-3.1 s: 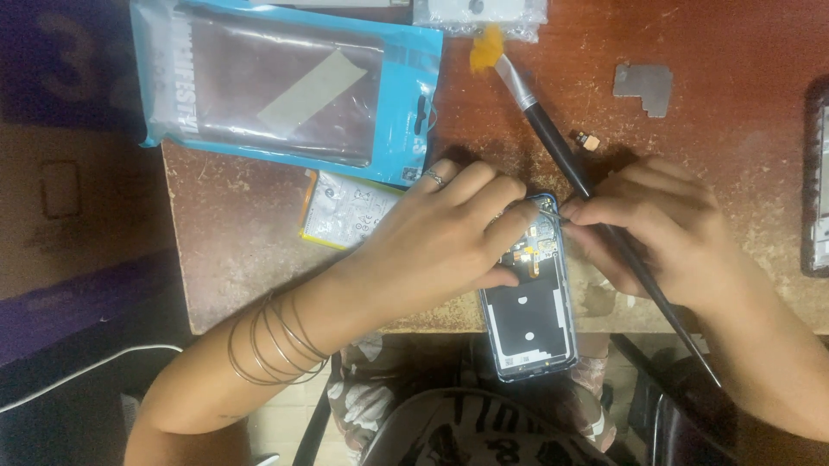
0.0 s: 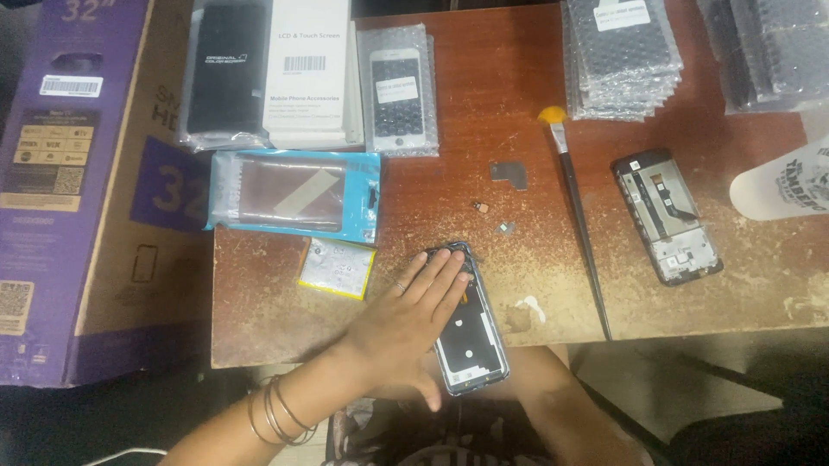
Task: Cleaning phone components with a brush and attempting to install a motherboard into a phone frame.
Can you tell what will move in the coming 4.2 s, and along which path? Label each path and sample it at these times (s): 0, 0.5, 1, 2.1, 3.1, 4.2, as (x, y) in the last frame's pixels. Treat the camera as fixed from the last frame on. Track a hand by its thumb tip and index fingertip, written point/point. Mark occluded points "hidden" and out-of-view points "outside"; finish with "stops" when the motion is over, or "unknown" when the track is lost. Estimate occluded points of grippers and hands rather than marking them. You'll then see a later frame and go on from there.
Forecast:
blue phone housing with motherboard: (464, 321) (469, 381) (394, 262) (467, 303) (450, 276) (455, 273)
grey L-shaped metal shield: (510, 173) (510, 173) (510, 173) (510, 173) (510, 173) (515, 194)
small silver metal bracket: (506, 228) (506, 228) (506, 228) (506, 228) (458, 307) (448, 299)
left hand: (433, 408)/(465, 276) (442, 339)/(466, 317) (416, 276)/(413, 248) (453, 369)/(468, 261) (449, 285)/(454, 242) (441, 305)/(437, 300)
right hand: outside (403, 461)/(407, 462) (402, 450)/(407, 451) (534, 330)/(531, 319) (462, 306)/(455, 299) (521, 202)/(521, 181)

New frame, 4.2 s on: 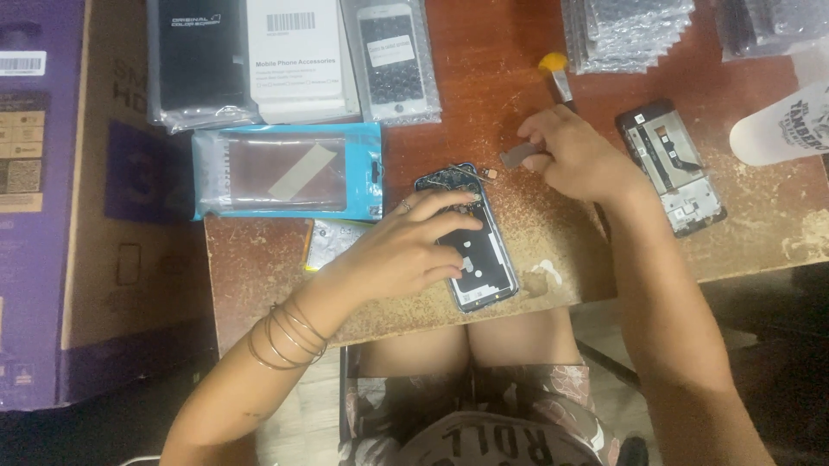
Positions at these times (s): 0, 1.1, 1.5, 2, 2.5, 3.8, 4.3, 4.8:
grey L-shaped metal shield: (521, 154) (522, 281) (473, 248) (471, 262) (477, 267) stops
small copper-colored phone component: (490, 172) (490, 172) (490, 172) (490, 172) (490, 172) (500, 173) (435, 183) hidden
blue plastic pouch with clear window: (289, 172) (289, 172) (289, 172) (289, 172) (289, 172) (276, 179) (284, 191) (315, 168)
left hand: (460, 273)/(455, 268) (449, 227)/(448, 178) (459, 270)/(449, 167) (459, 273)/(451, 171) (460, 245)/(444, 169) (354, 246)/(334, 133) (361, 242)/(338, 140) (375, 235)/(336, 109)
right hand: (528, 162)/(525, 140) (549, 280)/(534, 254) (477, 240)/(468, 227) (475, 251)/(478, 245) (575, 214)/(567, 203) (499, 174)/(501, 162) (435, 190)/(430, 176) (384, 169)/(398, 131)

